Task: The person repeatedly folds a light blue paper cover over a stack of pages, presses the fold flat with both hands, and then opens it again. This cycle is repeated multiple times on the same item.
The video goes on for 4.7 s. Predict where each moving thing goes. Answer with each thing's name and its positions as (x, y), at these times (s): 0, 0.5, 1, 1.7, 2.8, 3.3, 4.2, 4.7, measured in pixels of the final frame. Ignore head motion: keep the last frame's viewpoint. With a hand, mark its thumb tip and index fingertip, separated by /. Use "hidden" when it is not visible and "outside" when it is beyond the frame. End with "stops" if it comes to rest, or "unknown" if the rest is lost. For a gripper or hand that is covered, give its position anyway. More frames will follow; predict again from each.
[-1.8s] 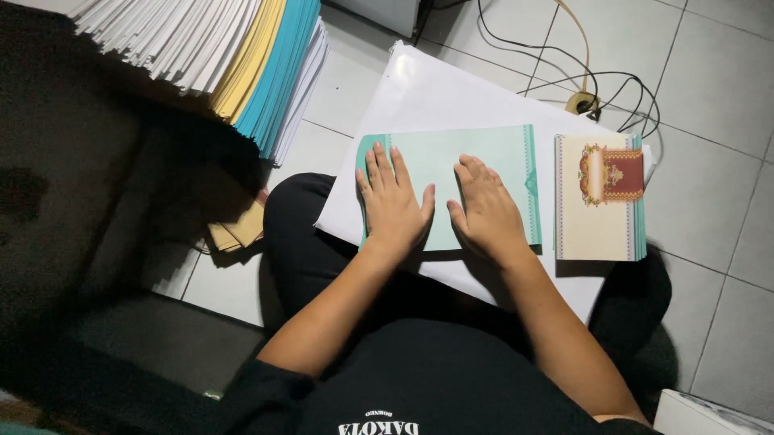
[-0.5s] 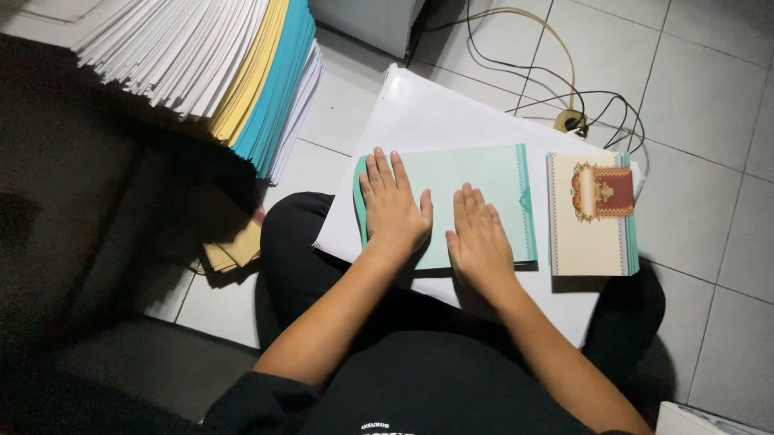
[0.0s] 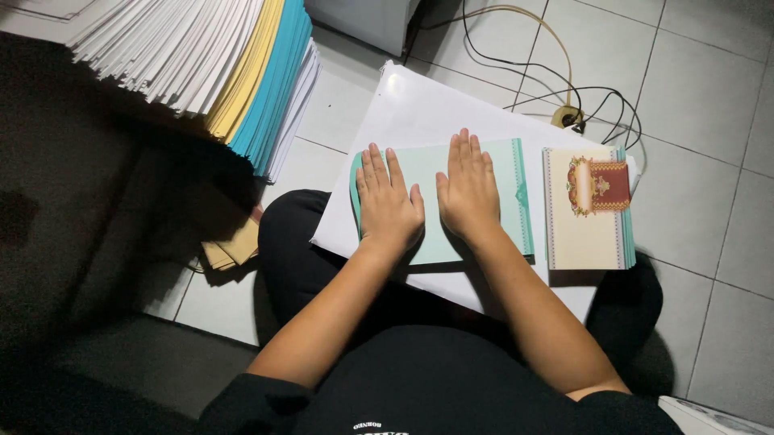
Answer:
cream and mint folding invitation card with red ornament: (585, 208) (585, 208) (584, 206) (449, 203) (450, 206) (451, 204) (448, 203) (444, 204)
left hand: (417, 188)/(389, 152) (425, 190)/(400, 160) (419, 192)/(415, 171) (409, 213)/(426, 223) (393, 215)/(383, 229) (396, 215)/(387, 230) (374, 222)/(357, 178) (426, 199)/(388, 164)
right hand: (438, 174)/(454, 141) (489, 225)/(487, 204) (547, 215)/(566, 216) (486, 212)/(482, 218) (471, 216)/(481, 177) (450, 217)/(449, 179) (440, 218)/(442, 175) (441, 216)/(442, 174)

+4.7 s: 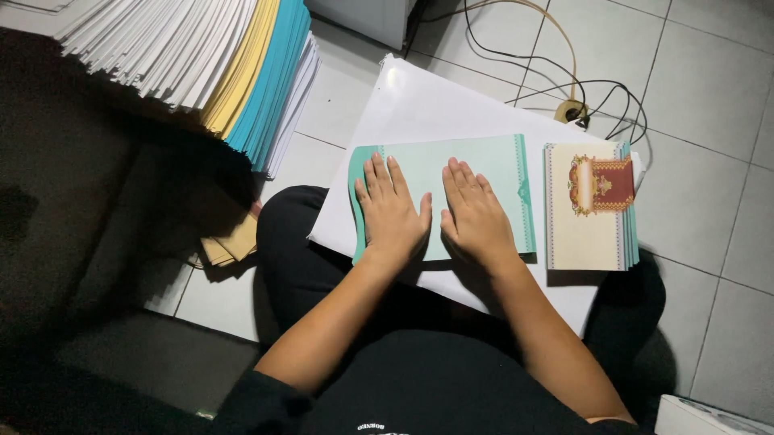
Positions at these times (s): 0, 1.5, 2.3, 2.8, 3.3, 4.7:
cream and mint folding invitation card with red ornament: (588, 205) (588, 205) (588, 205) (588, 205) (588, 205) (435, 212)
left hand: (428, 196)/(390, 161) (426, 188)/(410, 150) (429, 187)/(411, 151) (412, 211)/(393, 174) (387, 215)/(372, 181) (400, 222)/(418, 228)
right hand: (443, 213)/(444, 171) (436, 182)/(450, 145) (445, 233)/(455, 194) (444, 234)/(455, 196) (494, 228)/(515, 199) (460, 225)/(475, 203)

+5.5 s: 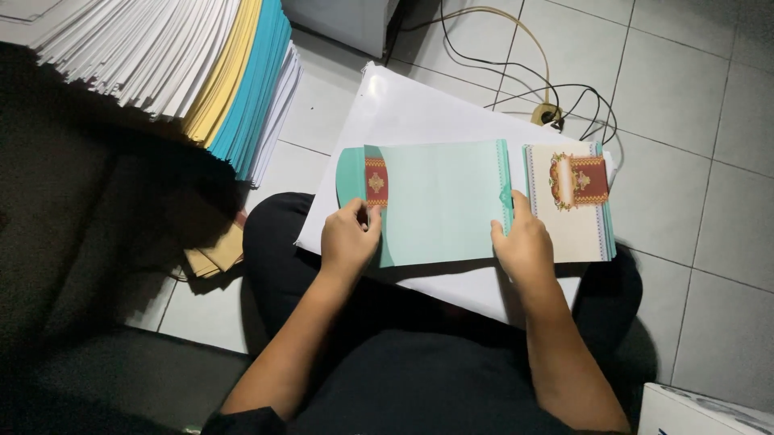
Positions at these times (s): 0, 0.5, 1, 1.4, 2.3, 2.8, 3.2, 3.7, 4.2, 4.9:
left hand: (376, 211)/(370, 222) (380, 212)/(373, 221) (381, 210)/(374, 220) (389, 221)/(359, 191) (409, 196)/(382, 160) (411, 185)/(377, 153) (411, 187)/(376, 153) (409, 225)/(385, 189) (405, 180)/(373, 148) (404, 183)/(374, 150)
right hand: (497, 226)/(514, 196) (491, 226)/(517, 184) (421, 213)/(430, 173) (420, 213)/(431, 172) (417, 210)/(430, 168) (429, 236)/(437, 197) (418, 182)/(430, 144) (421, 203)/(433, 165) (423, 205)/(434, 168) (428, 241)/(439, 201)

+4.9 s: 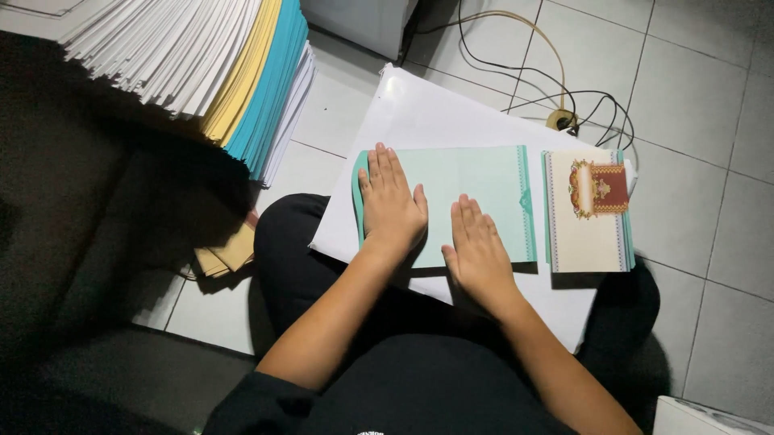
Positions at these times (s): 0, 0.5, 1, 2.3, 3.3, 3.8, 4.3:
cream and mint folding invitation card with red ornament: (588, 210) (588, 210) (588, 210) (588, 210) (588, 210) (591, 211) (568, 203)
left hand: (420, 187)/(390, 153) (420, 185)/(389, 152) (420, 186)/(390, 154) (430, 207)/(404, 169) (427, 201)/(396, 165) (426, 204)/(395, 170) (443, 216)/(444, 193)
right hand: (443, 247)/(455, 206) (449, 169)/(467, 136) (442, 197)/(451, 161) (436, 197)/(447, 161) (464, 177)/(489, 144) (541, 223)/(566, 216) (608, 217)/(597, 229)

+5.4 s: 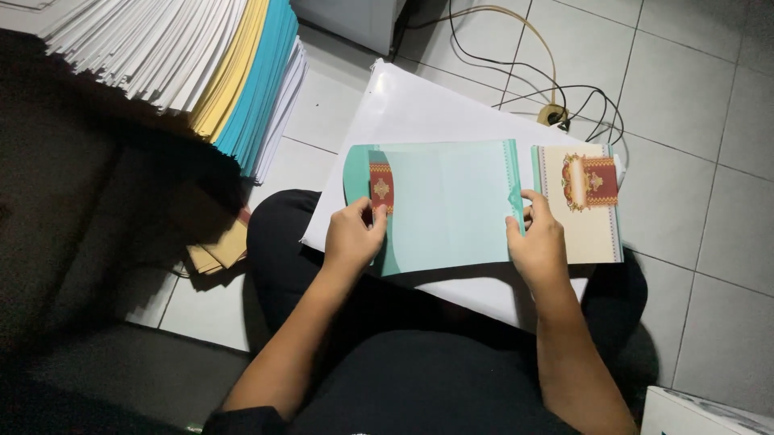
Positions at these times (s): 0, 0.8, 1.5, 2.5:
left hand: (382, 211)/(376, 224) (386, 201)/(379, 216) (407, 212)/(366, 181) (372, 180)/(373, 148)
right hand: (511, 219)/(523, 194) (438, 214)/(446, 186) (427, 215)/(438, 173) (408, 272)/(419, 196)

